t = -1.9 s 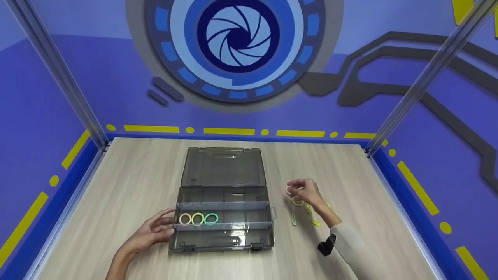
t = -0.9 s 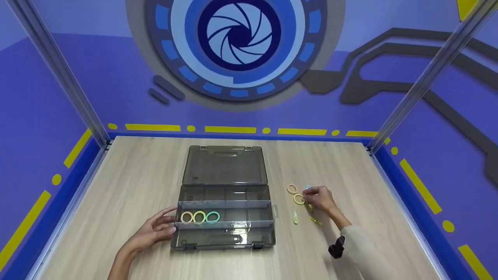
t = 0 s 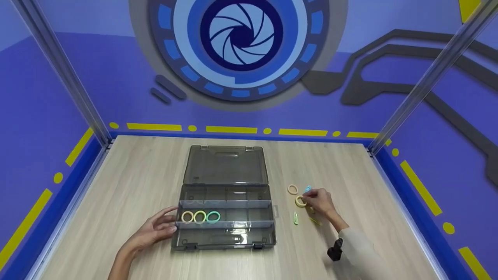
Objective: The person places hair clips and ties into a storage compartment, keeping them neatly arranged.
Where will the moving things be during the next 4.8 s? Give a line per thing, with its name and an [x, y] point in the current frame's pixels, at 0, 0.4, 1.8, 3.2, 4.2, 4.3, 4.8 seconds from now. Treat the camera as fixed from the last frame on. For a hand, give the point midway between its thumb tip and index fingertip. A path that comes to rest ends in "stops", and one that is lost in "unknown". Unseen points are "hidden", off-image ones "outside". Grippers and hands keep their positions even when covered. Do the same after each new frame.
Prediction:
yellow hair tie: [300, 201] [302, 200] [280, 202] [247, 212] [234, 216] [232, 216] [229, 216]
right hand: [306, 200] [308, 200] [287, 202] [253, 213] [241, 216] stops

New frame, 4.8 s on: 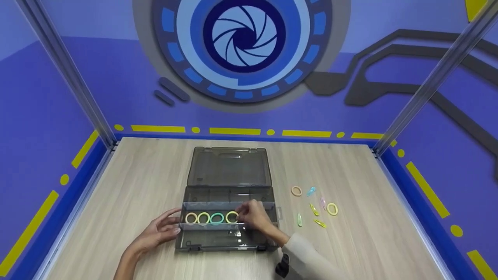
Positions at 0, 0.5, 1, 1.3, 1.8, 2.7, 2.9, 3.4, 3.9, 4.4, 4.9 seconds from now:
peach hair tie: [296, 191] [296, 191] [296, 191] [296, 191] [296, 191] [295, 190] [296, 191] [293, 194] [295, 194] [289, 194] [277, 200]
right hand: [241, 218] [241, 218] [266, 203] [284, 194] [301, 192] [302, 195] [301, 195] [299, 196] [301, 195] [295, 196] [282, 200]

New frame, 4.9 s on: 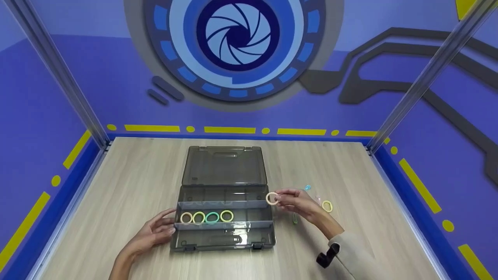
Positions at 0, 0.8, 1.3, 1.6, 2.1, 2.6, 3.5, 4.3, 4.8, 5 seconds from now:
peach hair tie: [272, 198] [251, 208] [243, 213] stops
right hand: [278, 199] [257, 209] [250, 214] [248, 216] [247, 215] [252, 211] [320, 199] [331, 202] [333, 206] [332, 207]

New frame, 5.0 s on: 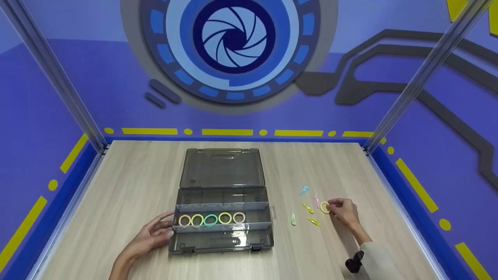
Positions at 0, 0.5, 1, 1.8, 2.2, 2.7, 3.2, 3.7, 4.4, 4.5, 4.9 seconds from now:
yellow hair tie: [325, 207] [325, 210] [323, 205] [303, 201] [288, 203] [275, 207] [269, 210] [260, 212] [252, 214] stops
right hand: [330, 207] [330, 209] [327, 205] [308, 200] [294, 203] [282, 208] [275, 211] [268, 212] [258, 215] stops

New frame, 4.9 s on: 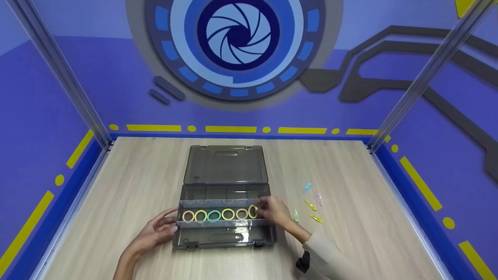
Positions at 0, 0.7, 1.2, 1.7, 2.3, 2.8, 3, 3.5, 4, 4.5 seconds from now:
light green hair clip: [296, 215] [296, 215] [296, 215] [295, 218] [293, 217] [291, 212] [291, 206] [285, 190] [267, 184] [250, 180]
right hand: [259, 211] [283, 201] [297, 211] [299, 221] [294, 218] [296, 212] [297, 206] [288, 194] [271, 186] [255, 182]

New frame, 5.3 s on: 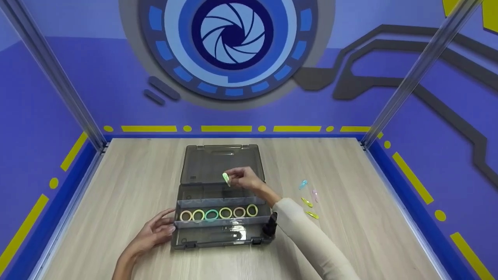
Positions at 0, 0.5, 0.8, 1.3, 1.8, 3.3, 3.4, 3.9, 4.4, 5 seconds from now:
light green hair clip: [226, 179] [216, 181] [211, 183] [197, 192] [191, 196] [190, 201] stops
right hand: [230, 181] [222, 183] [216, 185] [204, 195] [198, 198] [200, 192] [203, 189] [234, 172] [272, 166] [305, 179]

